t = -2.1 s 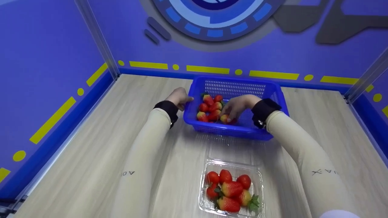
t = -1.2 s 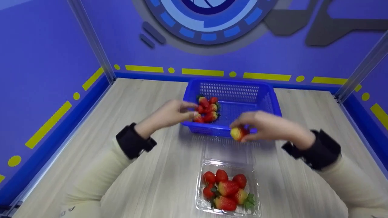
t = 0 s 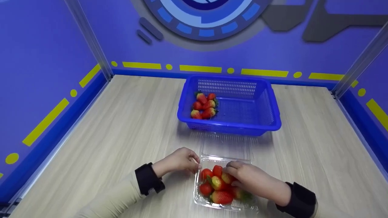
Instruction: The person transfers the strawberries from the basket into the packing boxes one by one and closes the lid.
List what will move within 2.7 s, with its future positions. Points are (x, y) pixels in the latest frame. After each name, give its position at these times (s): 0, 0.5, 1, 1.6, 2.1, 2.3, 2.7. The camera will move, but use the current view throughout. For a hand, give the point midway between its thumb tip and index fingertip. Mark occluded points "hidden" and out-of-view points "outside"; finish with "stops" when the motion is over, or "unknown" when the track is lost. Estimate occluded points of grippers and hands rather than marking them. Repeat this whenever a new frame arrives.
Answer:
left hand: (202, 169) (203, 169) (203, 170) (202, 168) (186, 126) (181, 94) unknown
right hand: (229, 179) (229, 183) (229, 184) (234, 182) (243, 156) (245, 125) unknown

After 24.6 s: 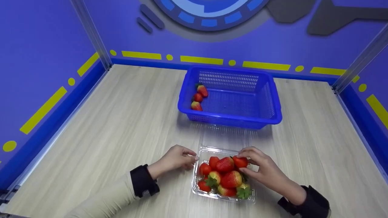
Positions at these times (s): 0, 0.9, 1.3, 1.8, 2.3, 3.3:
left hand: (199, 160) (201, 164) (201, 164) (198, 155) (189, 118) (187, 55)
right hand: (239, 165) (237, 167) (235, 168) (243, 163) (249, 132) (237, 54)

